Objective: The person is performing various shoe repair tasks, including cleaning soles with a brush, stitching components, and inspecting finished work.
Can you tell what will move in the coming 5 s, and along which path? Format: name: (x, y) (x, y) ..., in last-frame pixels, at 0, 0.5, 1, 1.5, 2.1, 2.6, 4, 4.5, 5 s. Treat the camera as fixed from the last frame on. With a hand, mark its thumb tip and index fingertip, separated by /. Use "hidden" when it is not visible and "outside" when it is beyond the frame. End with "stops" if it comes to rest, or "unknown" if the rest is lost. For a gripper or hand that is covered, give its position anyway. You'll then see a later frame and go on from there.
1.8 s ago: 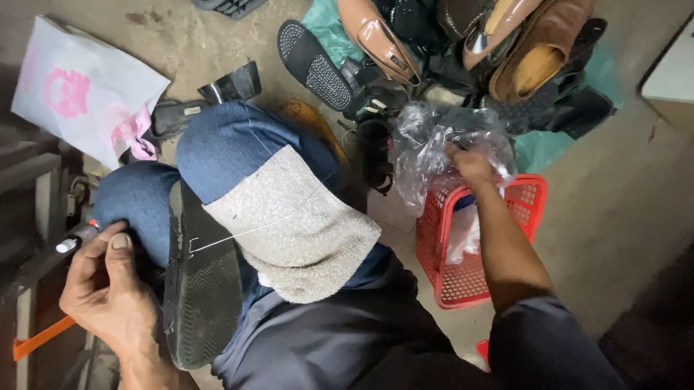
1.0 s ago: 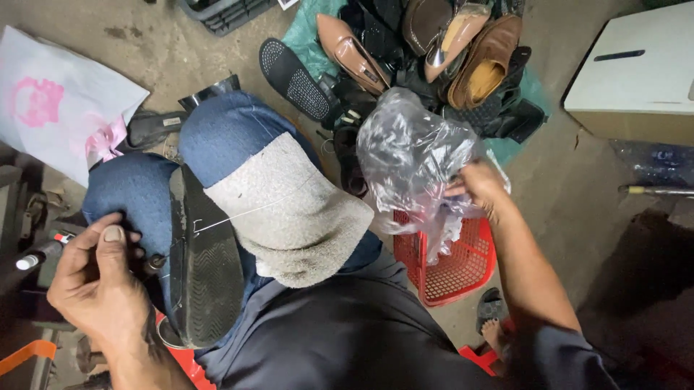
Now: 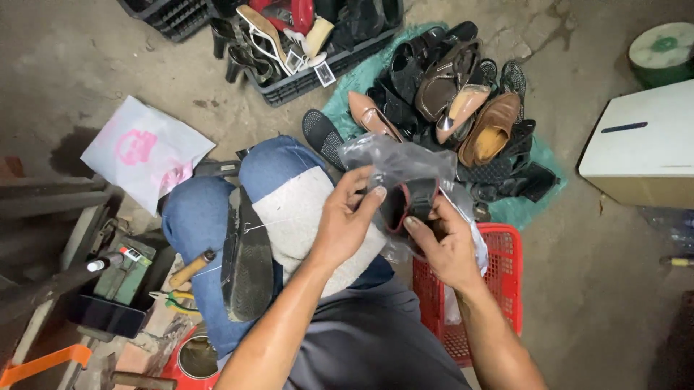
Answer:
black and red sandal: (412, 204) (431, 211) (441, 188) (441, 161) (429, 181) (438, 186) (395, 186) (398, 188) (386, 152)
clear plastic sandal bag: (401, 179) (376, 203) (433, 199) (442, 167) (455, 183) (466, 194) (451, 201) (448, 202) (414, 228)
left hand: (383, 190)/(374, 168) (343, 190)/(344, 183) (385, 226)/(400, 217) (344, 221)/(342, 183) (348, 215)/(351, 191) (354, 216)/(363, 204) (348, 204)/(364, 232) (349, 205)/(366, 233) (320, 201)/(341, 218)
right hand: (401, 220)/(407, 216) (482, 174)/(472, 172) (486, 253)/(443, 213) (455, 214)/(477, 199) (437, 210)/(431, 197) (463, 204)/(449, 195) (413, 205)/(408, 210) (417, 202)/(414, 217) (468, 221)/(482, 165)

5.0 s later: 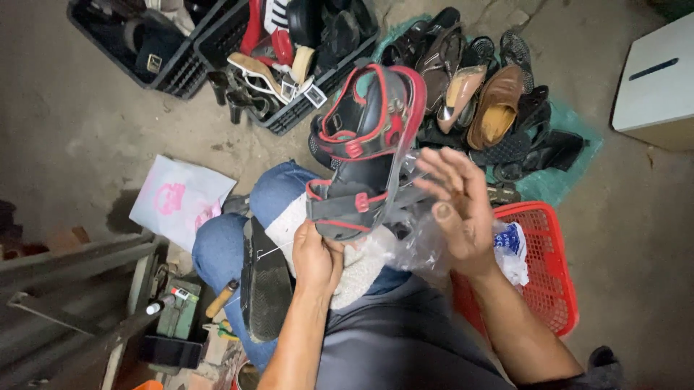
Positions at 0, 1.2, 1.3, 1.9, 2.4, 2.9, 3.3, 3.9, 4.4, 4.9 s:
black and red sandal: (365, 154) (407, 174) (400, 170) (373, 163) (378, 208) hidden hidden hidden hidden hidden
clear plastic sandal bag: (410, 222) (435, 243) (441, 236) (427, 232) (441, 203) (464, 175) stops
wooden-handled awl: (222, 299) (222, 299) (222, 299) (222, 299) (222, 299) (222, 279) hidden hidden hidden hidden
left hand: (313, 211)/(334, 223) (349, 214)/(365, 216) (347, 212)/(361, 212) (337, 206)/(348, 204) (402, 199)/(381, 172) (195, 298)/(192, 286) (219, 272)/(212, 262) (229, 257)/(235, 270) (225, 259)/(237, 260) (230, 266)/(233, 256)
right hand: (437, 205)/(447, 149) (454, 164)/(424, 147) (445, 171)/(415, 148) (451, 211)/(447, 206) (499, 146)/(493, 137) (408, 203)/(408, 184) (271, 241)/(261, 233) (269, 239)/(260, 238) (263, 243)/(253, 236) (268, 245)/(254, 229)

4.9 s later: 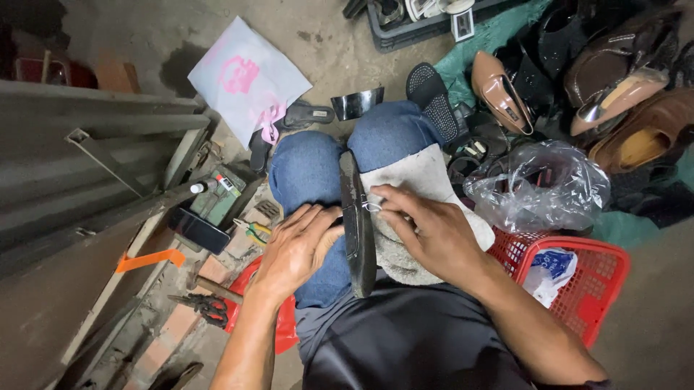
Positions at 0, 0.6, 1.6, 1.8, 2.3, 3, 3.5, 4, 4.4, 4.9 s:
black and red sandal: hidden hidden hidden hidden hidden (490, 192) (488, 183) (486, 175) (586, 136) (450, 209)
black shoe with white thread: (358, 224) (358, 224) (516, 149) (574, 138) (479, 234) (475, 240) (475, 240) (475, 240) (475, 240) hidden
left hand: (346, 225)/(345, 211) (344, 226)/(345, 213) (266, 239)/(270, 243) (276, 216)/(276, 250) (281, 210)/(283, 237) (267, 211)/(272, 249) (276, 209)/(280, 248) (287, 196)/(290, 231) (297, 204)/(295, 232) (382, 222)/(392, 195)
right hand: (388, 214)/(378, 190) (424, 168)/(424, 153) (615, 207)/(616, 150) (612, 203)/(625, 167) (488, 277)/(497, 265) (544, 185)/(568, 167) (451, 179)/(455, 165) (495, 183)/(503, 177) (643, 161)/(642, 158) (504, 228)/(513, 231)

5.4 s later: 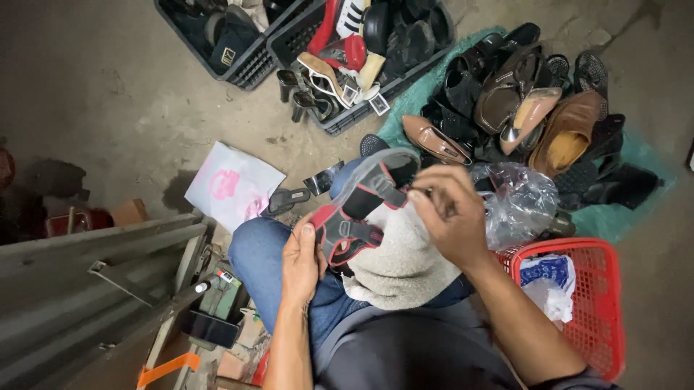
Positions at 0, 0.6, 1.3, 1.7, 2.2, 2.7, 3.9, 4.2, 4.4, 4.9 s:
black and red sandal: (358, 208) (343, 227) (361, 208) (361, 216) (361, 217) (352, 210) (350, 218) (354, 214) stops
wooden-handled awl: hidden (318, 280) (299, 271) (296, 272) (293, 274) (274, 279) (265, 281) (269, 283) stops
left hand: (304, 227)/(316, 214) (289, 223)/(314, 240) (278, 231)/(329, 266) (278, 232)/(317, 263) (275, 240)/(316, 263) (279, 257)/(283, 226) (284, 269)/(277, 229) (293, 269)/(284, 230) (294, 267)/(288, 232) (299, 264)/(291, 227)
right hand: (411, 193)/(416, 182) (398, 222)/(401, 181) (440, 174)/(428, 191) (423, 187)/(411, 184) (433, 200)/(421, 181) (422, 214)/(412, 183) (421, 226)/(411, 187) (428, 222)/(413, 182) (431, 215)/(418, 180) (429, 215)/(419, 180)

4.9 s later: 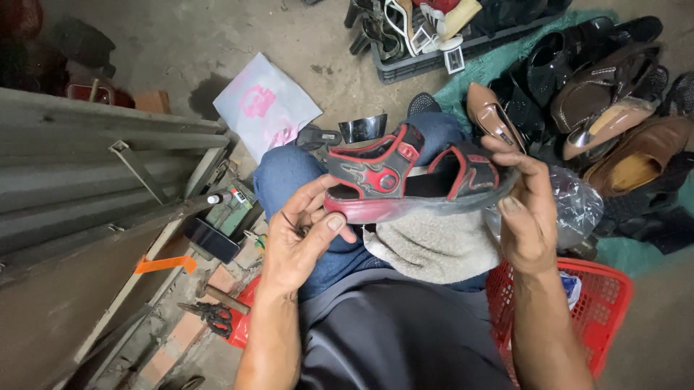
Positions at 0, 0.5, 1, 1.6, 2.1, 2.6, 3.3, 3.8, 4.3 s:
black and red sandal: (414, 179) (409, 180) (407, 186) (396, 186) (394, 179) (397, 187) (401, 203) (406, 193) (418, 192)
wooden-handled awl: (304, 230) (308, 229) (304, 222) (313, 238) (320, 251) hidden hidden hidden (319, 230)
left hand: (338, 218)/(335, 177) (342, 221)/(333, 174) (326, 201)/(338, 186) (308, 193)/(326, 195) (310, 198)/(319, 181) (315, 200)/(329, 196) (317, 200)/(332, 230) (328, 207)/(345, 203) (349, 230)/(346, 198)
right hand: (502, 201)/(496, 159) (488, 202)/(486, 158) (480, 186)/(480, 161) (482, 189)/(471, 157) (482, 193)/(472, 156) (479, 194)/(475, 156) (484, 188)/(478, 160) (492, 182)/(484, 160) (483, 203)/(498, 175)

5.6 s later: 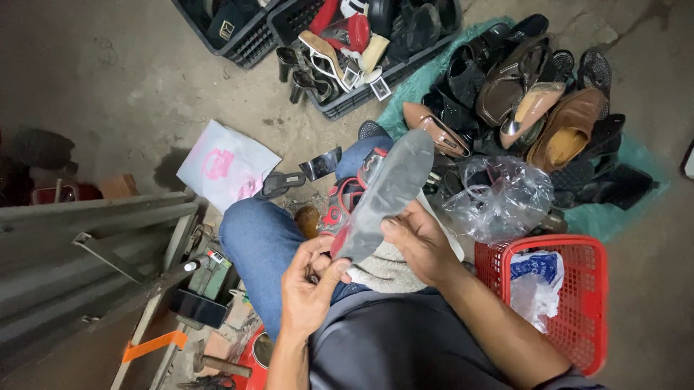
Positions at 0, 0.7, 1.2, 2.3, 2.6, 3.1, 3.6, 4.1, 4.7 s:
black and red sandal: (380, 197) (347, 226) (338, 231) (314, 207) (314, 209) (313, 209) (311, 207) (307, 209) (305, 211)
wooden-handled awl: (314, 273) (300, 259) (246, 300) (290, 370) hidden hidden hidden hidden hidden
short wooden-handled tool: hidden hidden hidden hidden hidden hidden hidden outside (279, 357)
left hand: (345, 267)/(334, 242) (328, 243)/(305, 214) (251, 296)/(235, 281) (291, 368)/(289, 364) (293, 361)/(290, 367) (298, 344)/(300, 353) (290, 332)/(290, 343) outside (286, 356)/(276, 356)
right hand: (390, 229)/(380, 201) (362, 250)/(350, 221) (346, 232)/(346, 225) (320, 208)/(322, 200) (317, 209)/(317, 198) (315, 211)/(318, 199) (315, 208)/(316, 198) (311, 209)/(311, 198) (308, 213)/(312, 204)

